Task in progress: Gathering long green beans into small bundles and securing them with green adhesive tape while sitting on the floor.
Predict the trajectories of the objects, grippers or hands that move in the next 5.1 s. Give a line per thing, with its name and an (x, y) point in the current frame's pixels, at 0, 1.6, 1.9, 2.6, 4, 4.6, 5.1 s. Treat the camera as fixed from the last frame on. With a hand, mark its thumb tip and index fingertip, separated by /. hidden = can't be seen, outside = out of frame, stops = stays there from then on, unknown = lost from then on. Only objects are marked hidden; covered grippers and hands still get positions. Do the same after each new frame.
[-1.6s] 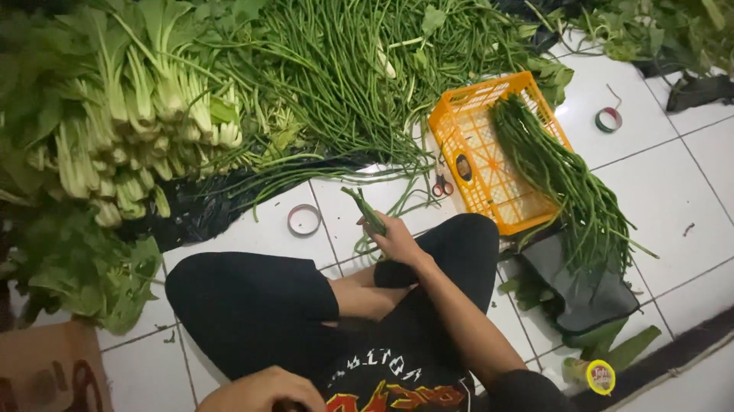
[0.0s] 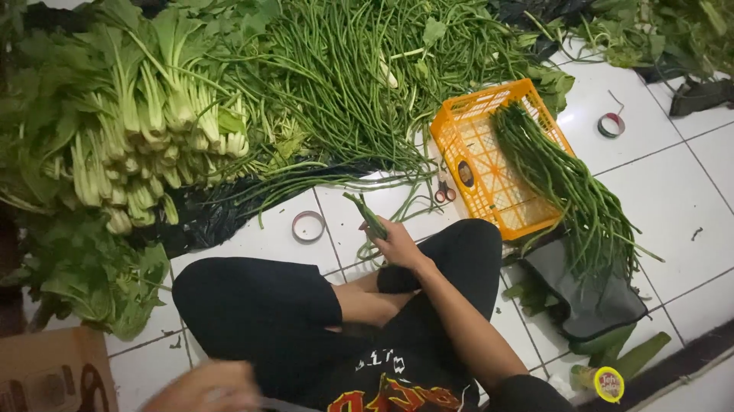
small bundle of long green beans: (374, 224) (376, 221) (374, 211) (347, 203) (363, 237) (357, 233) (359, 231)
right hand: (371, 238)/(363, 229) (369, 237)/(364, 227) (358, 223)/(354, 218) (342, 220)/(345, 209) (413, 228)/(410, 225) stops

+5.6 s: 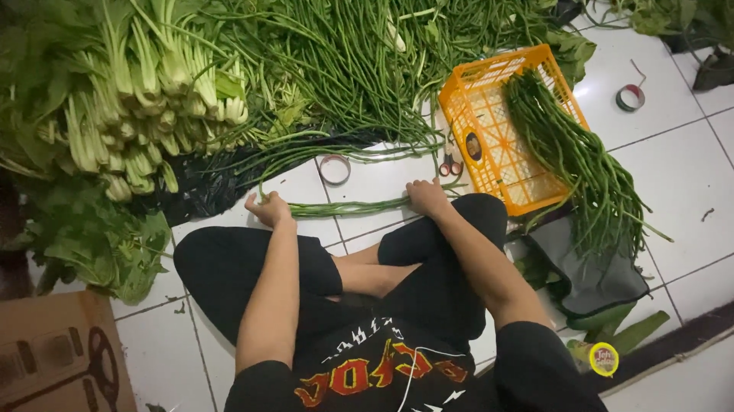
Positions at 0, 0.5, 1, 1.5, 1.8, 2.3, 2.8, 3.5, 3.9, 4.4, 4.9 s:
green adhesive tape roll: (335, 169) (333, 174) (340, 151) (349, 105) (350, 115) (352, 134) (358, 203) (360, 199) (358, 197) (355, 195) (353, 202)
small red-handled scissors: (448, 161) (448, 161) (451, 153) (447, 157) (442, 155) (383, 177) (392, 174) stops
left hand: (270, 194)/(254, 194) (330, 188)/(332, 177) (342, 172)/(343, 168) (362, 134)/(371, 134) (360, 143)/(370, 145) (347, 162)/(340, 143) (340, 193)/(346, 186) (369, 215)/(348, 185) (366, 213)/(346, 187) (358, 214)/(340, 189) (358, 222)/(350, 188)
right hand: (413, 204)/(413, 192) (425, 179)/(432, 176) (435, 172)/(439, 168) (436, 169)/(453, 157) (433, 167)/(449, 152) (395, 188)/(385, 168) (366, 223)/(364, 191) (366, 217)/(370, 188) (365, 212)/(369, 188) (363, 212)/(367, 188) (362, 220)/(360, 190)

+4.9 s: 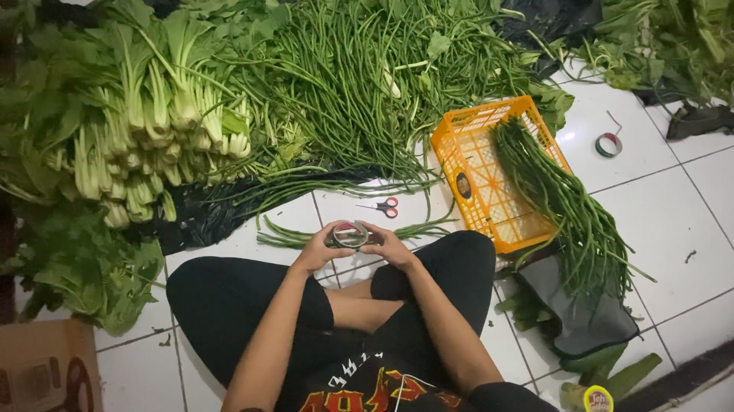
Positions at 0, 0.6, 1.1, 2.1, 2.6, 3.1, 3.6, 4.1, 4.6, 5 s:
green adhesive tape roll: (350, 235) (354, 252) (357, 254) (362, 253) (359, 249) (365, 251) (367, 248) (365, 242) (363, 228) (358, 202)
left hand: (355, 253)/(347, 221) (355, 244)/(349, 242) (357, 244)/(349, 242) (374, 257)/(364, 230) (375, 264)/(363, 233) (378, 264)/(365, 234) (377, 266)/(366, 235) (374, 260)/(365, 229) (373, 244)/(363, 210) (370, 211)/(360, 177)
right hand: (359, 251)/(357, 224) (358, 246)/(356, 238) (361, 244)/(365, 241) (372, 242)/(367, 235) (370, 248)/(369, 237) (372, 244)/(382, 233) (371, 244)/(374, 230) (369, 239)/(376, 223) (369, 222)/(374, 208) (360, 205)/(379, 192)

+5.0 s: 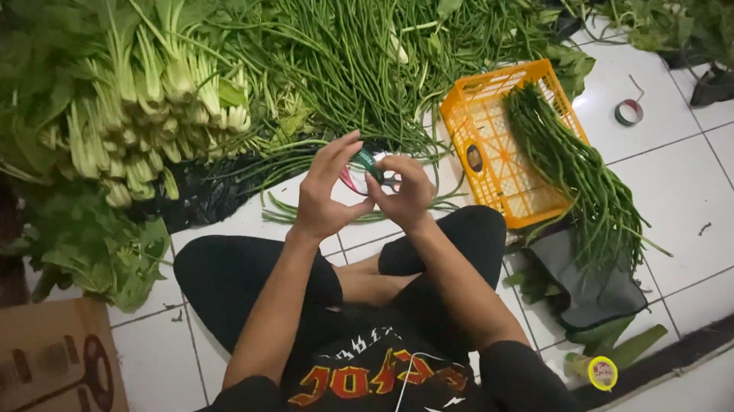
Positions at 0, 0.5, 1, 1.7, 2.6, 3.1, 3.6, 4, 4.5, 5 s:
green adhesive tape roll: (362, 172) (364, 179) (362, 208) (360, 201) (363, 212) stops
left hand: (375, 182)/(364, 145) (378, 204)/(360, 146) (343, 188)/(369, 193) (340, 199)/(372, 189) (372, 222)/(362, 195) (373, 227)/(364, 198) stops
right hand: (365, 175)/(386, 160) (359, 197)/(390, 182) (369, 196)/(376, 185) (368, 197)/(385, 182) (367, 210)/(372, 200) (372, 210)/(374, 196) (373, 209)/(377, 188) (373, 209)/(382, 182) (374, 208)/(381, 182) (371, 208)/(375, 187)

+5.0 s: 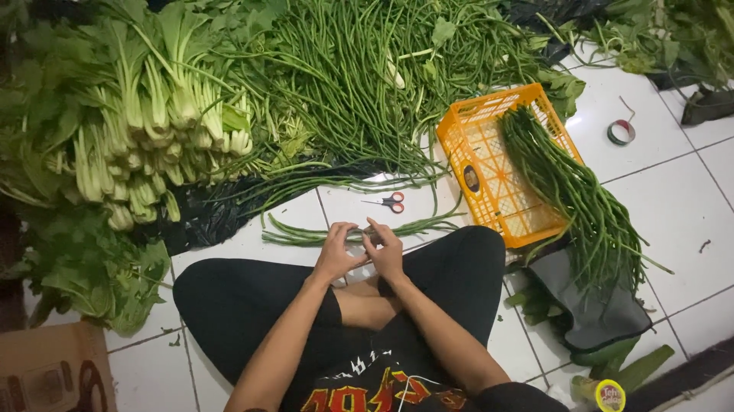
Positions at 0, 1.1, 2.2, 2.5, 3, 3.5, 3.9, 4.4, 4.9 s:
green adhesive tape roll: (358, 244) (358, 244) (358, 245) (360, 248) (360, 253) (361, 256) (360, 253) (352, 216) (334, 168)
left hand: (367, 257)/(358, 227) (370, 257)/(359, 229) (370, 261)/(362, 230) (371, 266)/(363, 233) (373, 272)/(363, 238) (374, 274)/(363, 241) (373, 270)/(362, 238) (371, 234)/(354, 198) (357, 192)/(327, 137)
right hand: (364, 237)/(367, 216) (363, 237)/(365, 224) (374, 243)/(368, 227) (375, 244)/(368, 226) (374, 249)/(372, 234) (377, 254)/(376, 239) (387, 245)/(381, 224) (390, 214)/(389, 203) (443, 175)/(446, 171)

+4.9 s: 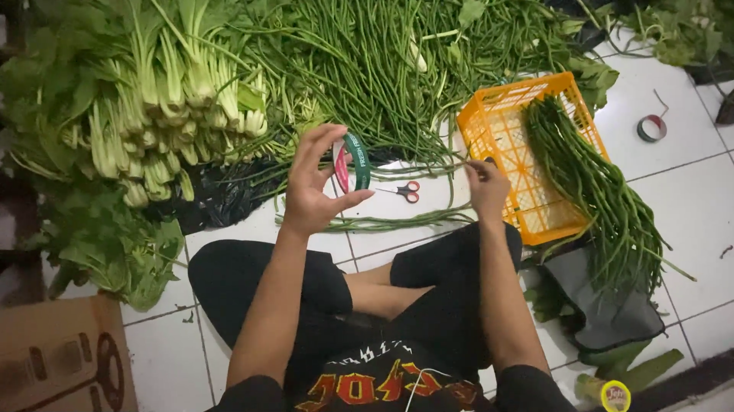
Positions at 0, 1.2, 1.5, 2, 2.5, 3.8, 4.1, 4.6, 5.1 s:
green adhesive tape roll: (352, 164) (361, 183) (359, 185) (342, 211) (351, 210) (367, 186) (367, 192) stops
left hand: (376, 192)/(347, 129) (388, 215)/(359, 152) (386, 219)/(358, 157) (358, 229)/(345, 193) (367, 229)/(356, 194) (389, 213)/(367, 156) (391, 217)/(370, 164) (388, 214)/(369, 166) (383, 214)/(368, 164)
right hand: (467, 168)/(471, 164) (497, 162)/(506, 165) (500, 163)/(505, 164) (511, 194)/(518, 191) (520, 192)/(524, 195) (388, 194)/(405, 192) (377, 210)/(394, 201) (379, 210)/(394, 205) (389, 189)/(387, 187)

